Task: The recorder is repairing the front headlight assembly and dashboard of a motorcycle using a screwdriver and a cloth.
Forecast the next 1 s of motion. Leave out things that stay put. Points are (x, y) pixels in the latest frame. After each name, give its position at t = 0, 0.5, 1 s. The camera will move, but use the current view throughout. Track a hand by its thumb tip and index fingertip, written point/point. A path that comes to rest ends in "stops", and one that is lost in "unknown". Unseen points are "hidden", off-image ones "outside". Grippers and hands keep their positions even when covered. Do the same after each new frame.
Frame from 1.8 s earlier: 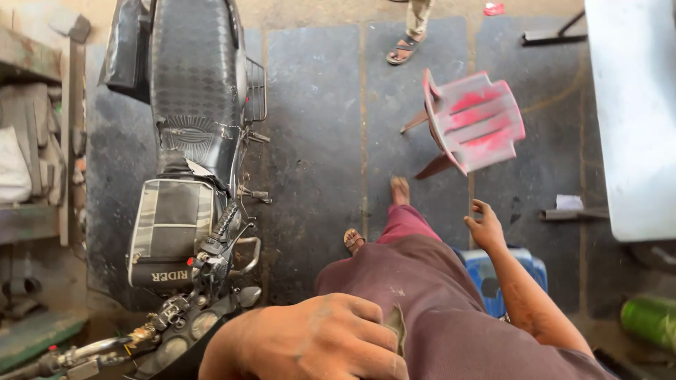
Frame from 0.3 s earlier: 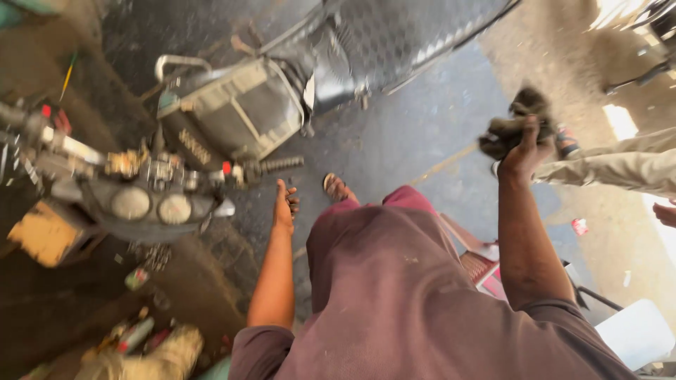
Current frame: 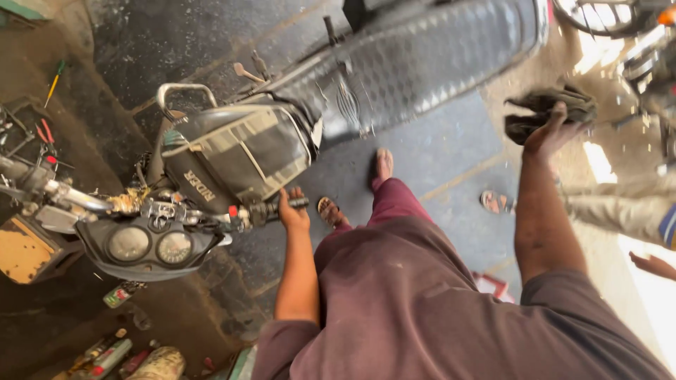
black motorcycle with RIDER tank cover: (320, 121) (308, 112) (299, 111)
dark olive cloth: (544, 112) (537, 52) (532, 38)
left hand: (281, 191)/(287, 191) (277, 255)/(278, 258) (256, 247)/(260, 249)
right hand: (564, 104)/(591, 97) (533, 32)/(552, 25) (542, 27)/(562, 16)

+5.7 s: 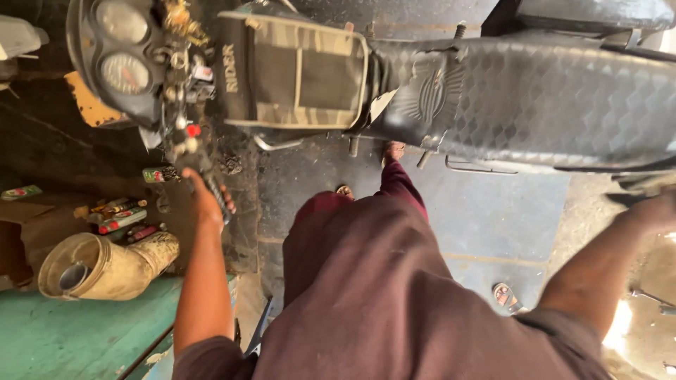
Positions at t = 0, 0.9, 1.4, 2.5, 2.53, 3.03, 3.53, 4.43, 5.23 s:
black motorcycle with RIDER tank cover: (391, 90) (371, 167) (317, 179) (327, 186) stops
dark olive cloth: (642, 190) (494, 295) (492, 320) (244, 319) (248, 319) (277, 320) outside (315, 359) outside
left hand: (182, 173)/(220, 189) (243, 172)/(204, 164) (194, 178)/(172, 157) (289, 297)/(302, 299) (291, 304)/(304, 306) (314, 325)/(325, 302) outside (311, 353)/(328, 355) outside
right hand: (673, 184)/outside (507, 295)/(513, 289) (494, 313)/(513, 311) (223, 351)/(248, 317) (235, 346)/(259, 315) (255, 352)/(292, 321) (320, 339)/(348, 334) outside outside

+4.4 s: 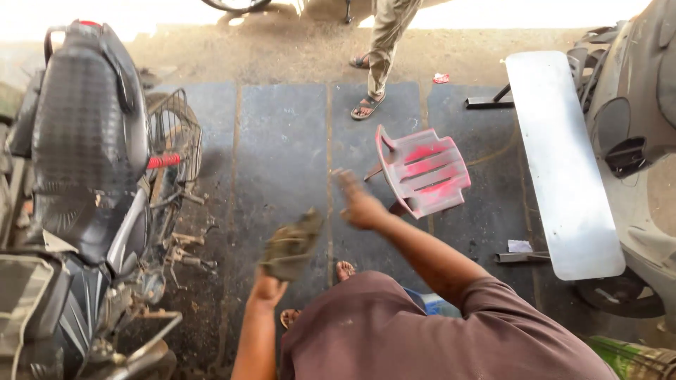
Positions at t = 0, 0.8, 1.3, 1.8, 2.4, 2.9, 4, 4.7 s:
dark olive cloth: (290, 247) (349, 249) (315, 226) (332, 261) (293, 243) (274, 287) (307, 250) (278, 276)
left hand: (281, 250)/(289, 237) (340, 236)/(332, 242) (313, 214)/(304, 200) (322, 246)/(322, 255) (311, 246)/(294, 240) (275, 286)/(277, 293) (308, 267)/(304, 247) (261, 266)/(267, 262)
right hand: (340, 211)/(339, 173) (315, 238)/(305, 206) (294, 276)/(298, 259) (324, 231)/(289, 223) (300, 236)/(291, 208) (347, 170)/(360, 140) (304, 240)/(302, 213) (358, 242)/(375, 180)

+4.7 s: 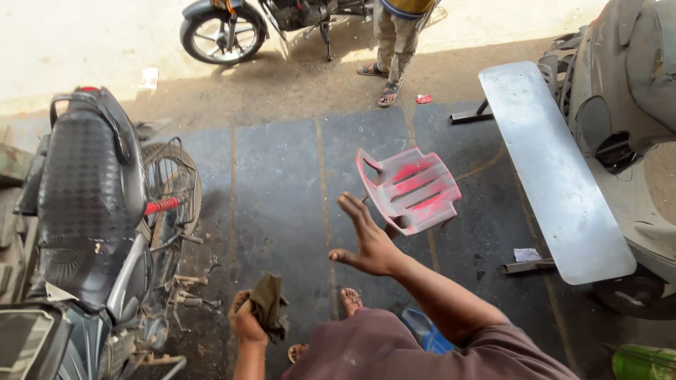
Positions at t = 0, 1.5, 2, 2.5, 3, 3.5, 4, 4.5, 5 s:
dark olive cloth: (267, 304) hidden outside (244, 332) (275, 223) (184, 270) (157, 193) (161, 237) (166, 134)
left hand: (250, 296)/(256, 291) outside outside (223, 328)/(216, 318) (209, 289)/(259, 251) (175, 272)/(170, 249) (168, 169)/(169, 177) (160, 214)/(161, 234) (149, 136)/(165, 154)
right hand: (330, 259)/(342, 198) (334, 293)/(341, 279) (320, 227)/(314, 217) (280, 293)/(251, 255) (269, 227)/(264, 227) (199, 213)/(200, 204) (284, 111)/(287, 117) (165, 60)/(169, 73) (148, 129)/(160, 137)

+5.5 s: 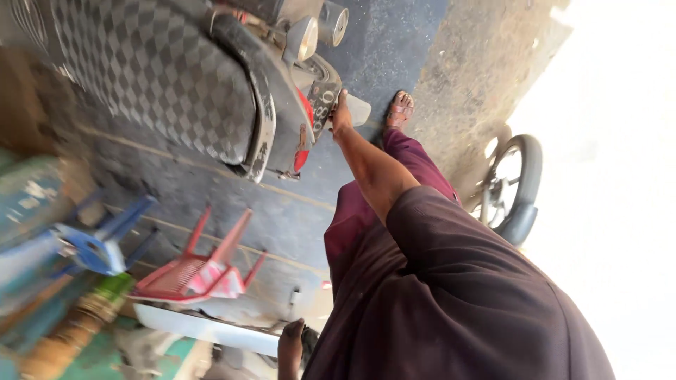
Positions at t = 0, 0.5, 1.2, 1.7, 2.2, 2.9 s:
dark olive cloth: (309, 343) (397, 335) (439, 290) (448, 277) (450, 272) (430, 260)
left hand: (303, 319)/(303, 322) (382, 316)/(382, 314) (425, 275)/(419, 271) (432, 264)/(426, 263) (431, 258)/(433, 260) (409, 243)/(412, 247)
right hand: (345, 90)/(324, 105) (353, 79)/(335, 101) (309, 146)/(289, 139) (312, 138)/(293, 131) (387, 74)/(375, 54) (288, 55)/(279, 27)

